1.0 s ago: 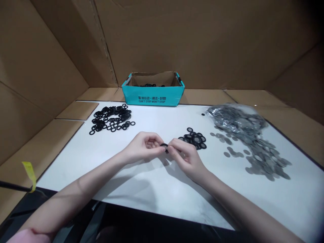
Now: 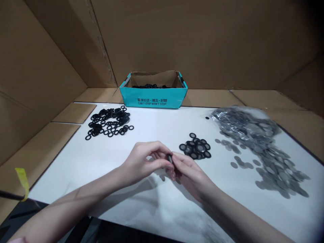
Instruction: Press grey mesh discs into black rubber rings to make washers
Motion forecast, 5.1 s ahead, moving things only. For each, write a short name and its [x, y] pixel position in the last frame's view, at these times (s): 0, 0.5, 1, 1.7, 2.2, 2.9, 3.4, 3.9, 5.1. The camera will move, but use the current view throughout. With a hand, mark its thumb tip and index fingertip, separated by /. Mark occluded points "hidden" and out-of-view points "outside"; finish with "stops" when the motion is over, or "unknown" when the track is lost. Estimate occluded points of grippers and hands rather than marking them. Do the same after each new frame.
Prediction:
black rubber ring with mesh insert: [170, 159] [173, 162] [170, 161] [208, 137] hidden hidden hidden hidden hidden
black rubber ring: hidden hidden hidden hidden hidden [122, 114] [148, 127] [165, 142] [166, 149]
grey mesh disc: hidden hidden hidden hidden hidden [233, 142] [209, 133] [169, 143] [166, 147]
left hand: [173, 164]/[171, 159] [179, 172]/[176, 160] [172, 167]/[173, 160] [125, 119]/[125, 118] [118, 117]/[120, 114] [121, 115]/[122, 116] [147, 126]/[144, 127] [167, 143]/[162, 143] [168, 145]/[163, 152]
right hand: [172, 156]/[170, 170] [174, 157]/[170, 172] [171, 162]/[161, 167] [207, 139]/[204, 130] unknown

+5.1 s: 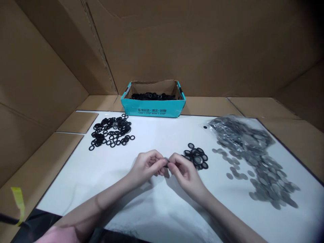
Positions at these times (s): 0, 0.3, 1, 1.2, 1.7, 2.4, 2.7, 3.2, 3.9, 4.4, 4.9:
black rubber ring: [166, 163] [167, 164] [166, 167] [165, 167] [165, 169] [165, 170] [166, 170] [168, 163] [162, 168] [165, 165] [166, 164]
left hand: [169, 161]/[163, 166] [171, 164]/[163, 167] [168, 169]/[161, 171] [167, 170]/[163, 171] [169, 173]/[162, 172] [170, 175]/[162, 175] [169, 174]/[161, 175] [170, 161]/[165, 163] [167, 174]/[161, 172] [171, 169]/[164, 170] [170, 168]/[166, 169]
right hand: [168, 161]/[173, 172] [169, 161]/[174, 172] [169, 164]/[175, 175] [167, 166]/[173, 177] [168, 167]/[171, 178] [168, 167]/[171, 179] [168, 168]/[172, 180] [171, 162]/[171, 175] [166, 165]/[170, 176] [171, 163]/[171, 173] [170, 162]/[172, 173]

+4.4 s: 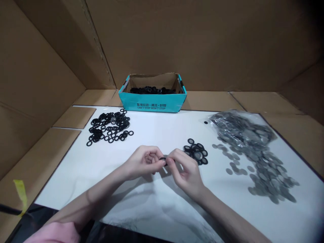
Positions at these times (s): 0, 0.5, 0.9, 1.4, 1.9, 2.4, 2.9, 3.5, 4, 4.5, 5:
black rubber ring: [164, 160] [165, 159] [164, 158] [164, 158] [166, 157] [165, 160] [168, 157] [171, 161] [171, 163] [170, 160] [170, 157]
grey mesh disc: [164, 158] [165, 158] [165, 157] [165, 157] [166, 156] [165, 159] [168, 157] [171, 160] [171, 161] [170, 160] [170, 157]
left hand: [169, 164]/[162, 165] [169, 163]/[164, 164] [168, 164]/[162, 163] [171, 162]/[162, 163] [168, 158]/[165, 160] [169, 163]/[165, 165] [169, 159]/[166, 162] [171, 162]/[169, 166] [171, 164]/[167, 169] [169, 162]/[167, 166] [172, 166]/[171, 155]
right hand: [169, 158]/[170, 169] [168, 158]/[170, 169] [169, 157]/[170, 168] [170, 156]/[171, 166] [171, 156]/[172, 167] [169, 157]/[170, 168] [172, 152]/[173, 166] [176, 160]/[175, 169] [176, 161]/[175, 170] [175, 162]/[172, 165] [172, 157]/[173, 167]

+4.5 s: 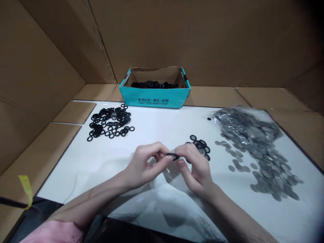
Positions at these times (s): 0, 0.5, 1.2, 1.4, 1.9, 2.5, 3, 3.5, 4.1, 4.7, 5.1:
left hand: [172, 158]/[169, 163] [175, 163]/[174, 151] [173, 157]/[170, 153] [168, 156]/[166, 158] [171, 156]/[168, 157] [171, 156]/[167, 158] [172, 160]/[167, 159] [176, 163]/[173, 154] [176, 164]/[168, 155] [177, 166]/[170, 157] [173, 164]/[171, 153]
right hand: [178, 159]/[174, 161] [175, 153]/[175, 163] [174, 151]/[173, 164] [173, 154]/[171, 161] [174, 153]/[174, 163] [175, 153]/[175, 164] [172, 154]/[176, 164] [173, 148]/[174, 164] [173, 152]/[170, 162] [170, 154]/[167, 162] [170, 154]/[163, 157]

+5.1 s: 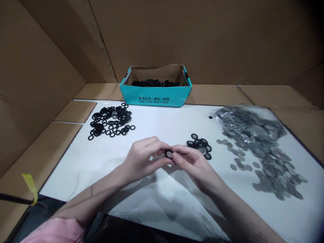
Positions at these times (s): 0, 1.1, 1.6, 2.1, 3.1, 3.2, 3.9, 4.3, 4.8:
black rubber ring: hidden hidden [113, 116] [117, 118] [169, 156] [169, 156] [170, 160] [169, 162] [169, 155]
grey mesh disc: hidden hidden [232, 147] [215, 149] [171, 153] [171, 152] [170, 157] [169, 158] [170, 154]
left hand: [174, 162]/[171, 152] [112, 119]/[113, 116] [114, 118]/[112, 117] [117, 119]/[114, 118] [169, 157]/[164, 156] [170, 157]/[165, 157] [172, 158]/[166, 164] [171, 163]/[164, 168] [172, 158]/[167, 158]
right hand: [171, 153]/[164, 155] [235, 150]/[242, 146] [232, 147]/[238, 150] unknown

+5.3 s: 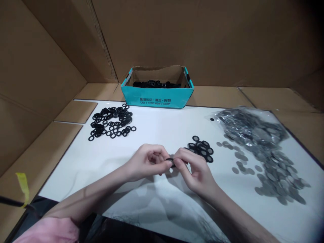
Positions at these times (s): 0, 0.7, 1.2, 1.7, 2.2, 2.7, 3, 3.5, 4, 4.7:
black rubber ring: [170, 161] [170, 158] [168, 161] [170, 159] [171, 155] [174, 157] [173, 158] [173, 157] [182, 151] [185, 149]
grey mesh disc: [172, 157] [171, 156] [170, 158] [171, 156] [171, 155] [174, 157] [173, 158] [173, 157] [182, 151] [185, 149]
left hand: [177, 165]/[168, 166] [175, 162]/[170, 165] [176, 171]/[167, 165] [177, 166]/[168, 165] [174, 157]/[168, 159] [179, 168]/[171, 154] [179, 167]/[173, 159] [177, 163]/[173, 154] [164, 149]/[163, 138] [115, 117]/[116, 114]
right hand: [175, 159]/[176, 171] [174, 157]/[179, 172] [172, 160]/[176, 173] [175, 157]/[178, 170] [175, 155]/[178, 168] [175, 149]/[180, 168] [174, 150]/[175, 169] [174, 151]/[177, 169] [183, 150]/[191, 162] [237, 148]/[245, 146]

